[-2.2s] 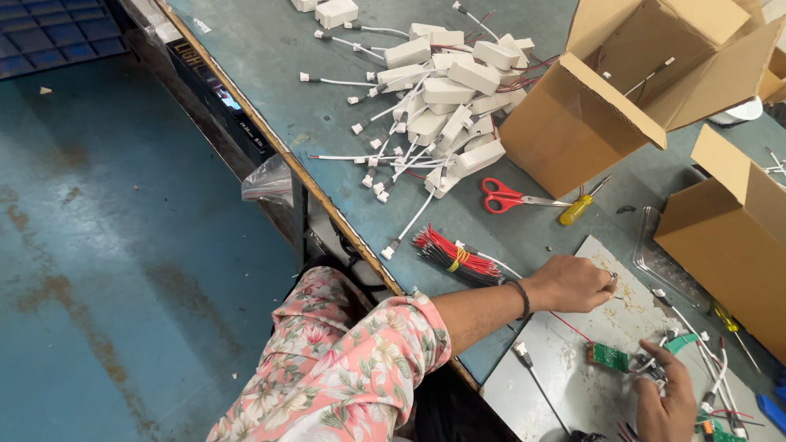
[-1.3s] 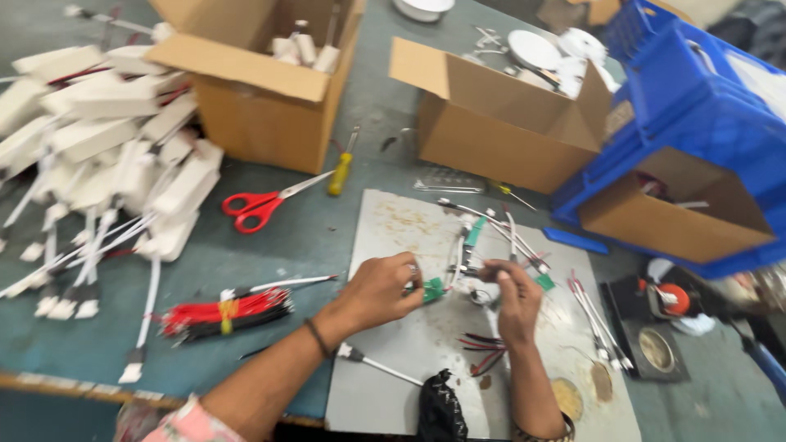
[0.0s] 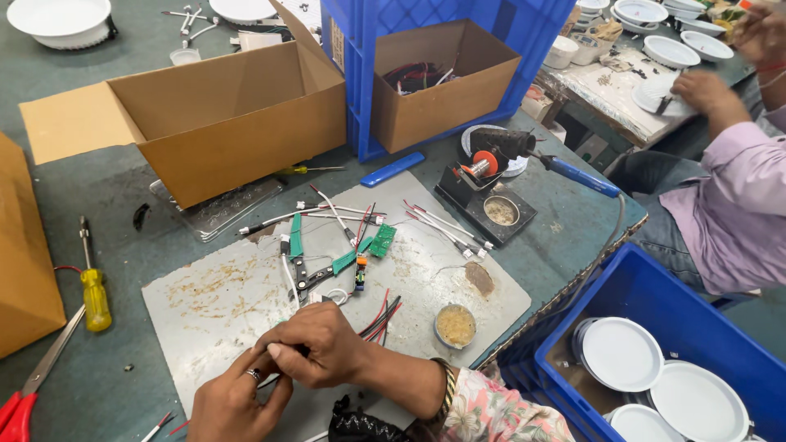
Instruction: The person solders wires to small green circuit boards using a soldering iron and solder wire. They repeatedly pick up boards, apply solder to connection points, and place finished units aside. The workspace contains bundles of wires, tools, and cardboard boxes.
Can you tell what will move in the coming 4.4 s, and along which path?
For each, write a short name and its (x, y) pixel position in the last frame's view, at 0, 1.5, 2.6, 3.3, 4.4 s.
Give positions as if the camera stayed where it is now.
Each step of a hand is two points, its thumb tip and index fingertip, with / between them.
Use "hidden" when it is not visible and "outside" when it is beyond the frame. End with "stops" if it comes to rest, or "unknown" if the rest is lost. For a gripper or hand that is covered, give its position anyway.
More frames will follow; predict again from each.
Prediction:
blue soldering iron: (570, 172) (588, 277) (517, 267) (541, 259) (547, 258)
left hand: (283, 380)/(274, 353) (229, 353)/(221, 356) (235, 351)/(229, 352) stops
right hand: (274, 347)/(264, 347) (619, 270)/(592, 273) (499, 254)/(506, 258) (529, 242)/(532, 248) (533, 242)/(535, 247)

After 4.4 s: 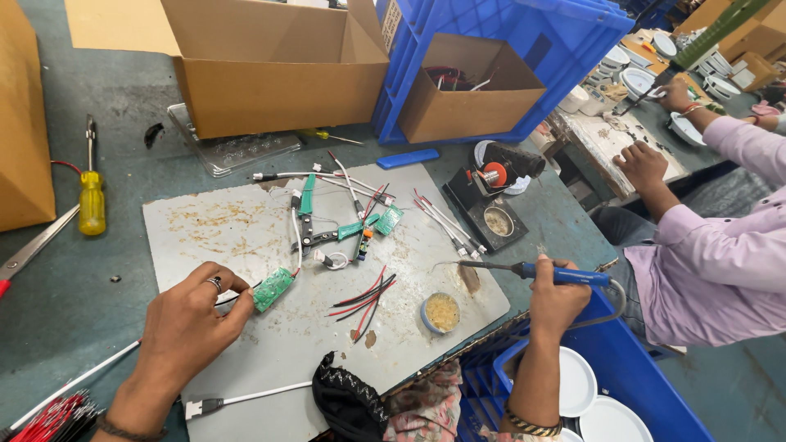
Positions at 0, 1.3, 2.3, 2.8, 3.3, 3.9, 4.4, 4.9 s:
green circuit board with white cable: (273, 290) (273, 290) (264, 297) (267, 296) (258, 297) stops
blue soldering iron: (555, 274) (559, 282) (513, 297) (442, 294) (376, 263) (346, 273) stops
left hand: (249, 296)/(238, 295) (247, 297)/(238, 296) (238, 309)/(233, 304) (235, 320)/(231, 320) (234, 320)/(227, 322) (236, 321)/(228, 320) (233, 321)/(224, 322) (233, 324)/(221, 327)
right hand: (543, 257)/(542, 263) (559, 267)/(553, 275) (527, 284)/(511, 290) (439, 278)/(432, 285) (354, 248)/(363, 257) (321, 263)/(329, 266) (313, 265)/(322, 267) (314, 264)/(323, 266)

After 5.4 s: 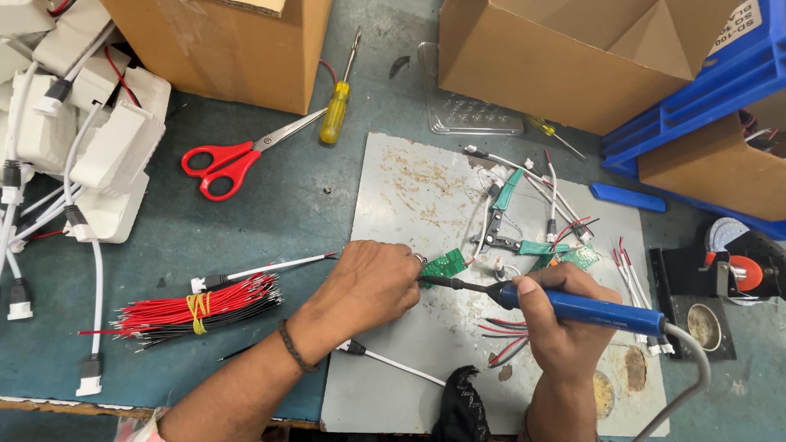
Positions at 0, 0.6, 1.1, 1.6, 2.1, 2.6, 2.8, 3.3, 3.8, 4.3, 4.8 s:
blue soldering iron: (550, 302) (559, 304) (547, 301) (548, 299) (558, 299) (570, 305) (585, 310) (569, 310) (560, 309) stops
right hand: (525, 280)/(524, 284) (535, 281)/(534, 283) (525, 280)/(525, 284) (526, 277)/(527, 281) (538, 275)/(535, 279) (557, 281)/(552, 285) (573, 289)/(568, 296) (552, 290)/(550, 294) (538, 290)/(535, 292) (533, 288)/(529, 291) (532, 288)/(530, 290)

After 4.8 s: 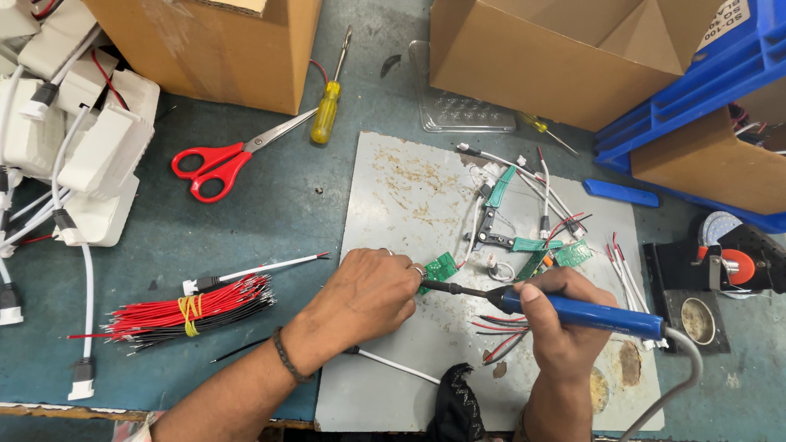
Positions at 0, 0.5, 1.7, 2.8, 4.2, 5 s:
blue soldering iron: (549, 306) (551, 309) (553, 313) (530, 302) (541, 306) (570, 308)
right hand: (527, 287)/(524, 289) (530, 291)/(528, 292) (523, 289)/(525, 295) (497, 280)/(501, 289) (508, 283)/(513, 291) (543, 286)/(541, 286)

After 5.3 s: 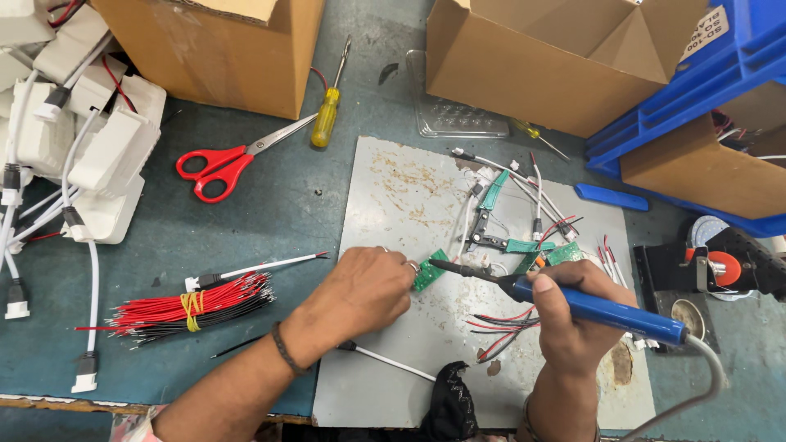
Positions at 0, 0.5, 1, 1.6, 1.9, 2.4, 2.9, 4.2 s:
blue soldering iron: (565, 298) (569, 261) (445, 247) (446, 246) (461, 246) (536, 238) (530, 239) (536, 245)
left hand: (397, 285)/(396, 279) (398, 281)/(392, 281) (397, 273)/(395, 269) (389, 272)/(383, 272) (393, 275)/(383, 276) (393, 277)/(384, 277) (394, 281)/(383, 279) (423, 284)/(413, 252)
right hand: (541, 277)/(539, 277) (549, 258)/(556, 239) (427, 274)/(431, 227) (427, 273)/(431, 226) (438, 265)/(445, 223) (513, 228)/(524, 199) (506, 232)/(522, 203) (511, 235)/(524, 214)

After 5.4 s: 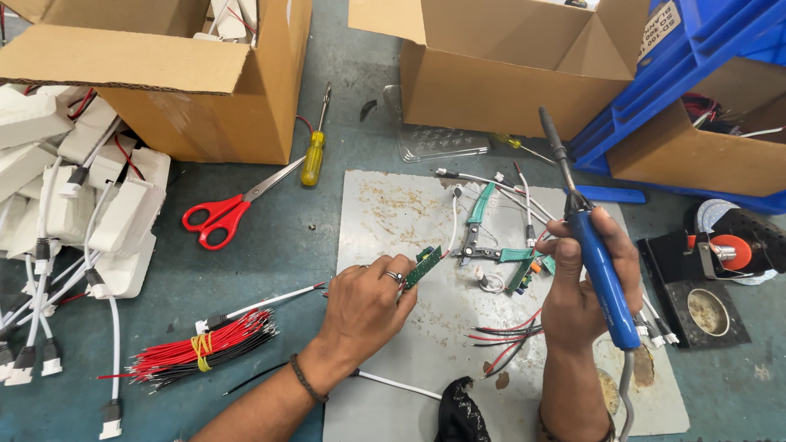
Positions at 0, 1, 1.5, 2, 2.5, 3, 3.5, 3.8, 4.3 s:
green circuit board with white cable: (422, 266) (240, 276) outside outside outside hidden hidden hidden hidden
blue soldering iron: (592, 252) hidden hidden hidden (623, 246) (734, 286) (781, 323) (733, 305) (592, 273)
green circuit board with orange component: (524, 273) (524, 273) (524, 273) (524, 273) (524, 273) (524, 273) (524, 273) (524, 264) (416, 279)
left hand: (412, 287)/(407, 271) (224, 327)/(162, 315) outside (110, 267)/outside (347, 290)/(339, 247) (484, 218)/(479, 217) (512, 309)/(506, 272) (497, 278)/(497, 273) (390, 290)/(394, 274)
right hand: (565, 241)/(595, 218) (531, 209)/(552, 191) unknown

